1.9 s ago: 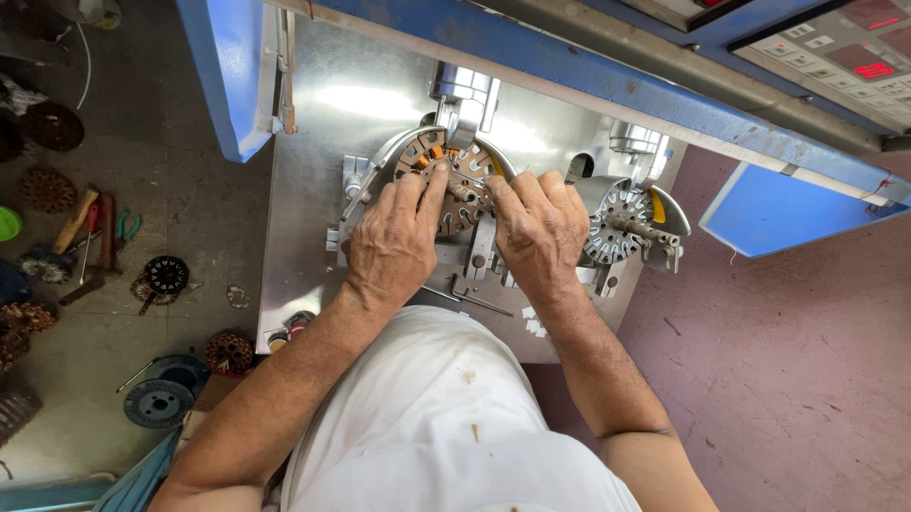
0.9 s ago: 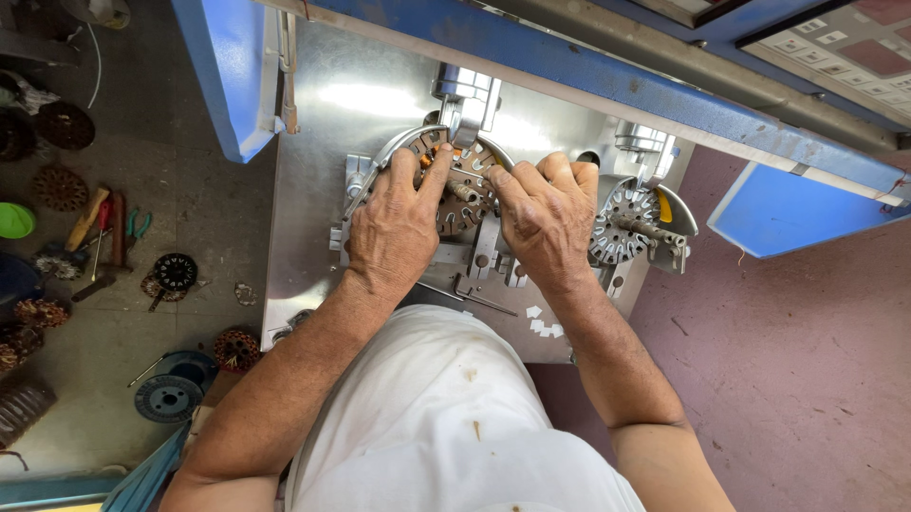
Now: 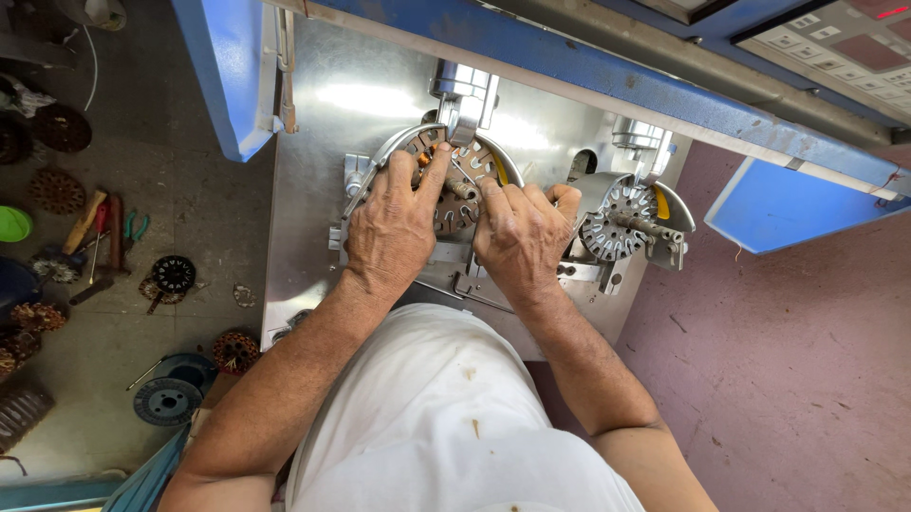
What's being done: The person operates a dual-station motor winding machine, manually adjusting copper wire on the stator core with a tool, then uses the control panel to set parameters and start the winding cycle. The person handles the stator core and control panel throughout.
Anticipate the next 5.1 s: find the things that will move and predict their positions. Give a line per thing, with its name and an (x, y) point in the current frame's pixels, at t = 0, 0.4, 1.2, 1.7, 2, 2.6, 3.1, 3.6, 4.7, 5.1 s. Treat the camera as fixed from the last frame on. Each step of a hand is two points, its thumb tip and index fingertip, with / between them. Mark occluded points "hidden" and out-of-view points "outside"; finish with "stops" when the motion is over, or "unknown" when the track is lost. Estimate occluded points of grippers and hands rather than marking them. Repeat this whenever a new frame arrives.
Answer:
small thin hex key: (465, 174) (466, 181) (512, 266) (509, 266) (512, 264) (511, 263) (512, 271) (503, 289) (494, 287) (494, 285)
left hand: (421, 195)/(442, 147) (403, 256)/(402, 223) (326, 348)/(314, 328) (331, 357)/(307, 314) (330, 358)/(307, 313) (326, 356)/(302, 315) (328, 350)/(301, 315) stops
right hand: (485, 192)/(483, 182) (482, 205)/(486, 195) (519, 284)/(527, 280) (517, 285)/(523, 281) (519, 282)/(526, 278) (518, 282)/(526, 278) (517, 288)/(525, 282) (510, 305)/(516, 298) (503, 305)/(508, 298) (502, 304)/(506, 296)

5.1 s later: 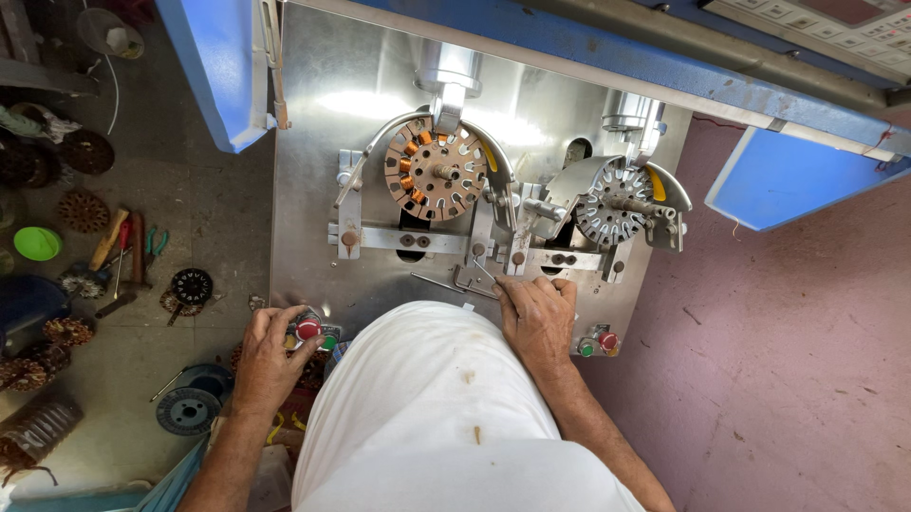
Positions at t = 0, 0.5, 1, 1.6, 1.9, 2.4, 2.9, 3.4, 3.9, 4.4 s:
small thin hex key: (487, 270) (485, 271) (486, 273) (481, 282) (493, 280) (501, 282) (506, 281) (505, 280) (494, 279) (480, 276)
left hand: (326, 342)/(304, 312) (324, 342)/(304, 312) (324, 343)/(305, 313) (325, 344)/(303, 310) (323, 349)/(304, 311) (318, 349)/(305, 310) (308, 351)/(303, 311) (315, 344)/(302, 310) (321, 340)/(292, 320) (313, 339)/(260, 313)
right hand: (495, 288)/(499, 280) (493, 289)/(499, 281) (495, 290)/(499, 285) (493, 301)/(498, 295) (502, 303)/(509, 299) (510, 303)/(517, 297) (515, 298)/(519, 291) (516, 301)/(521, 292) (521, 309)/(528, 298) (613, 261)/(623, 251)

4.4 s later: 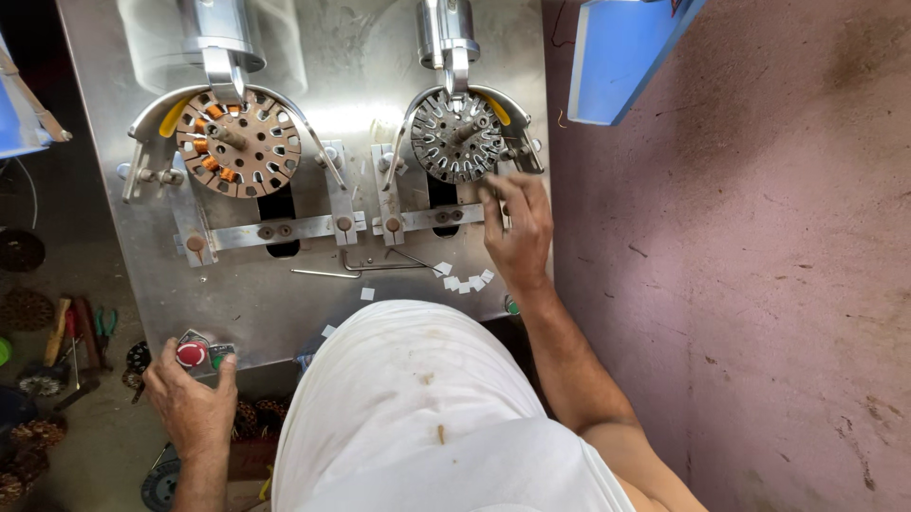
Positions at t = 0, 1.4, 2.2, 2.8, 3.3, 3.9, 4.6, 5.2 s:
long silver hex key: (326, 273) (326, 273) (365, 302) (356, 325) (483, 224) (486, 191) (501, 183) (488, 235)
left hand: (233, 361)/(168, 345) (418, 244)/(420, 247) (347, 302)/(352, 303) (337, 333)/(334, 333) (446, 193)/(432, 179) (448, 168)/(439, 157) (467, 171)/(442, 153) (464, 225)/(461, 215)
right hand: (484, 194)/(489, 180) (545, 253)/(548, 250) (378, 313)/(375, 307) (381, 338)/(390, 329) (485, 242)/(475, 233) (483, 199)/(472, 187) (502, 203)/(492, 190) (500, 251)/(490, 251)

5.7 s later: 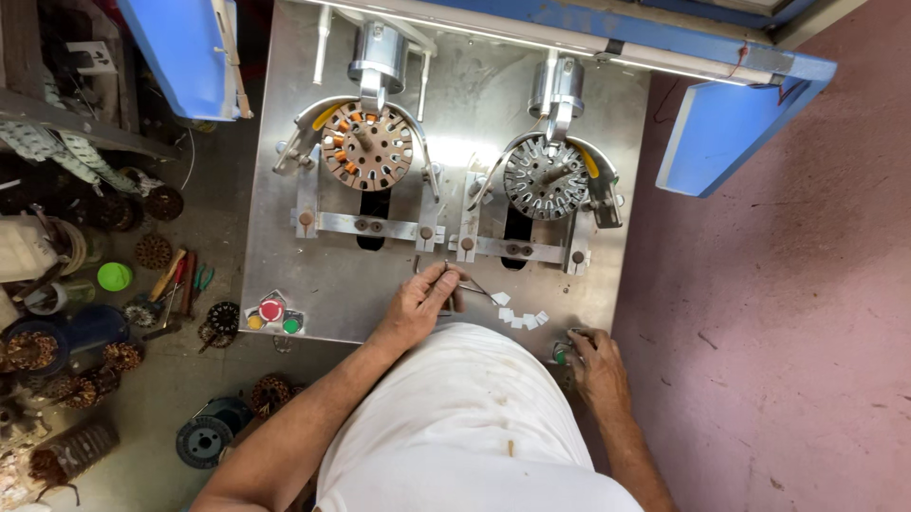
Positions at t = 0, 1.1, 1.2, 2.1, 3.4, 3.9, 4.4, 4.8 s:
long silver hex key: (467, 287) (338, 263) (335, 257) (281, 255) (300, 247) stops
left hand: (454, 276)/(467, 281) (340, 273)/(349, 276) (339, 267)/(348, 272) (293, 274)/(293, 274) (316, 266)/(307, 266) stops
right hand: (565, 354)/(569, 331) (606, 374)/(633, 365) (615, 384)/(628, 366) (603, 319)/(616, 304) (566, 311)/(575, 295) (565, 310)/(573, 297) stops

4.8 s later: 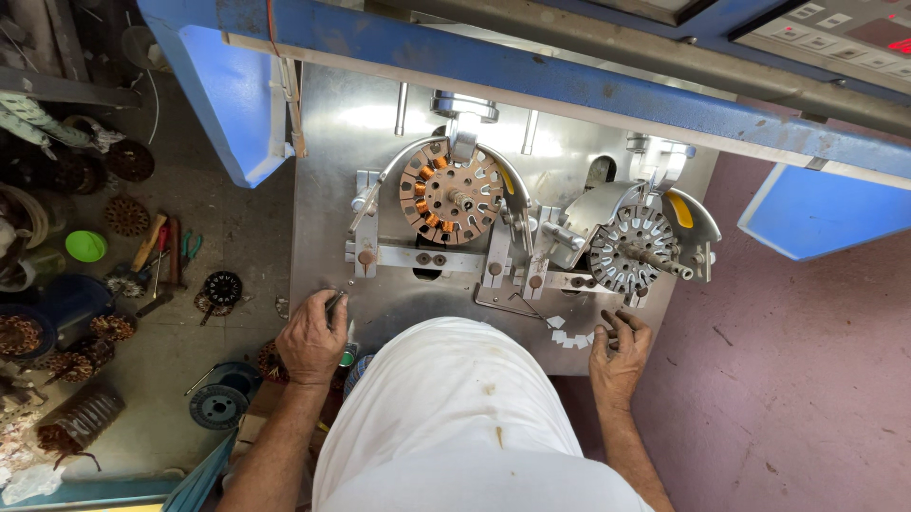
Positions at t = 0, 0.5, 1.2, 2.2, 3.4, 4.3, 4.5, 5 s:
long silver hex key: (336, 299) (338, 300) (340, 290) (354, 292) stops
left hand: (342, 298)/(329, 294) (344, 299)/(330, 295) (349, 293)/(334, 286) (366, 314)/(354, 302) (633, 295)/(642, 291) (625, 318)/(631, 315) (616, 313)/(624, 310) (614, 310)/(624, 306)
right hand: (597, 329)/(605, 314) (596, 328)/(603, 313) (607, 340)/(616, 325) (665, 213)/(683, 199) (659, 306)/(664, 297) (696, 304)/(706, 293) (793, 271)/(855, 251) (810, 170)/outside

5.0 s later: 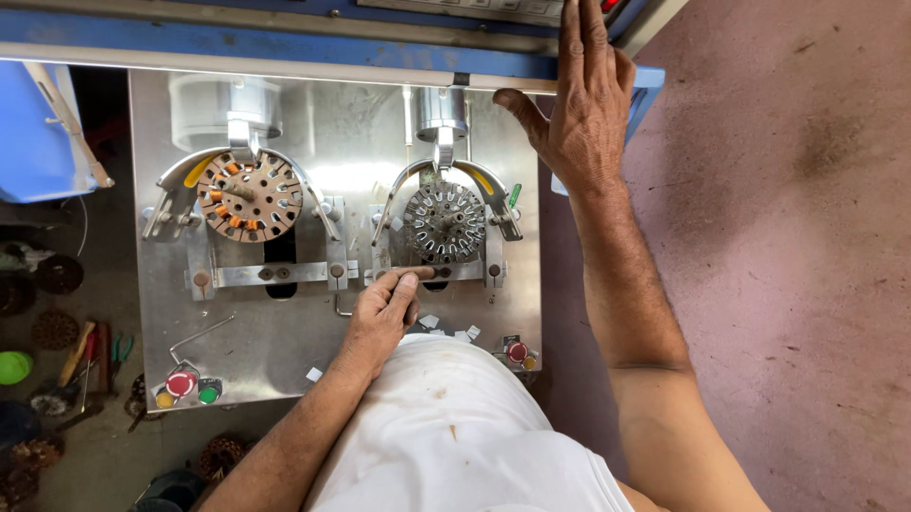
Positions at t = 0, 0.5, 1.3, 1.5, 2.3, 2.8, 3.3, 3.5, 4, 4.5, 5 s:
right hand: (505, 111)/(577, 10) (510, 121)/(570, 12) (502, 122)/(568, 13) (504, 121)/(571, 15) (508, 122)/(570, 16) (507, 123)/(566, 18) (510, 124)/(568, 18) (513, 130)/(569, 20) stops

